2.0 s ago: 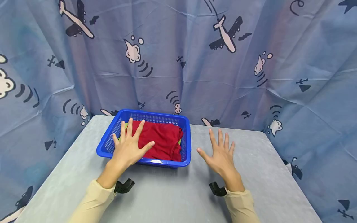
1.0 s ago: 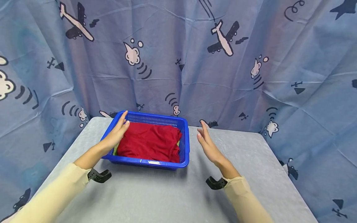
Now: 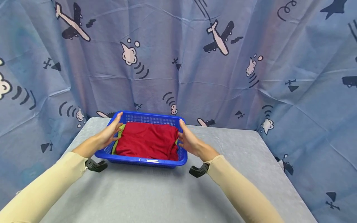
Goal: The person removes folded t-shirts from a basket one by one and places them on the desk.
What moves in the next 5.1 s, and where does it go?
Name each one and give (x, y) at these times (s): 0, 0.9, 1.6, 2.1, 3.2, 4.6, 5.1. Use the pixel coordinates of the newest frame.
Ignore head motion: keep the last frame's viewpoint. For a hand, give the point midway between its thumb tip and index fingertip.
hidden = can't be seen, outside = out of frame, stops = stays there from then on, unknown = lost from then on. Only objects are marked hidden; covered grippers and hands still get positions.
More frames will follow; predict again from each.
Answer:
red folded t-shirt: (148, 141) (148, 141) (146, 141) (145, 141) (146, 141) (147, 140) (148, 133)
left hand: (128, 113) (134, 117) (133, 116) (133, 117) (136, 118) (141, 129) (141, 121)
right hand: (187, 122) (183, 123) (183, 121) (181, 121) (174, 126) (171, 128) (174, 121)

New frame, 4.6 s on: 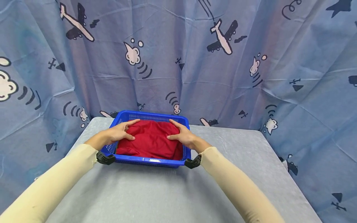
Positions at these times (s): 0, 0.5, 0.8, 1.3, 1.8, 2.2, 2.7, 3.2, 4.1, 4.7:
red folded t-shirt: (151, 139) (152, 133) (156, 128) (166, 124) (178, 121) (190, 122) (204, 125) (216, 123) (224, 132) (220, 137)
left hand: (144, 129) (144, 121) (147, 116) (154, 111) (166, 109) (177, 109) (190, 112) (202, 111) (211, 122) (208, 127)
right hand: (174, 128) (178, 120) (182, 115) (193, 111) (206, 109) (216, 110) (229, 112) (240, 111) (245, 119) (239, 126)

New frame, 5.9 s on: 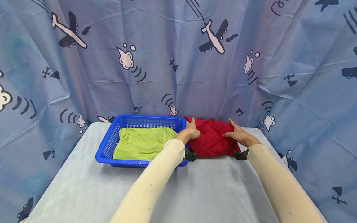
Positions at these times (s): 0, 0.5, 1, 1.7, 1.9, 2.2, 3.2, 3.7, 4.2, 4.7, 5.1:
left hand: (202, 125) (204, 123) (204, 124) (194, 128) (190, 128) (182, 130) (158, 133) (149, 133) (136, 130) (132, 130) (131, 130)
right hand: (232, 127) (235, 123) (228, 123) (218, 125) (215, 126) (212, 127) (191, 133) (182, 132) (176, 132) stops

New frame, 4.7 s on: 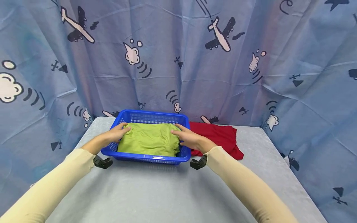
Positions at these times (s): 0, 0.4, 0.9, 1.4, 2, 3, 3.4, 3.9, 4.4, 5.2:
lime green folded t-shirt: (149, 140) (149, 140) (149, 139) (148, 139) (148, 139) (149, 139) (149, 139) (148, 139) (147, 136) (152, 133)
left hand: (136, 125) (136, 125) (137, 125) (140, 125) (139, 125) (143, 130) (146, 135) (144, 135) (143, 128) (141, 124)
right hand: (180, 127) (179, 128) (181, 128) (177, 125) (176, 130) (170, 130) (168, 134) (169, 137) (171, 131) (179, 125)

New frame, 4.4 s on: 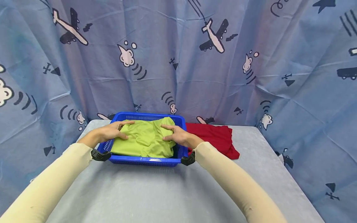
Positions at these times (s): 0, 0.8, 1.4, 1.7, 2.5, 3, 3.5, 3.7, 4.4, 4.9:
lime green folded t-shirt: (143, 138) (148, 135) (153, 132) (158, 132) (178, 132) (197, 140) (211, 142) (216, 142) (235, 149) (246, 154)
left hand: (138, 130) (137, 126) (140, 122) (145, 121) (163, 120) (180, 127) (192, 129) (198, 130) (216, 138) (230, 144)
right hand: (167, 132) (175, 126) (182, 123) (187, 123) (207, 122) (224, 130) (235, 132) (241, 133) (258, 140) (268, 144)

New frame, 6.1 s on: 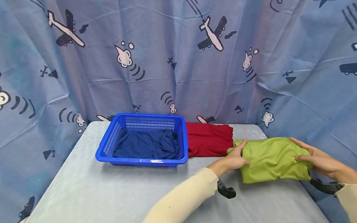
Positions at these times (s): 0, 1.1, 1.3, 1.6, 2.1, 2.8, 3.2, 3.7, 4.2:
lime green folded t-shirt: (273, 160) (258, 166) stops
left hand: (254, 151) (239, 157) (239, 158) (240, 157) (234, 147) (226, 142) (217, 138) (189, 132) (169, 131)
right hand: (296, 146) (284, 156) (285, 158) unknown

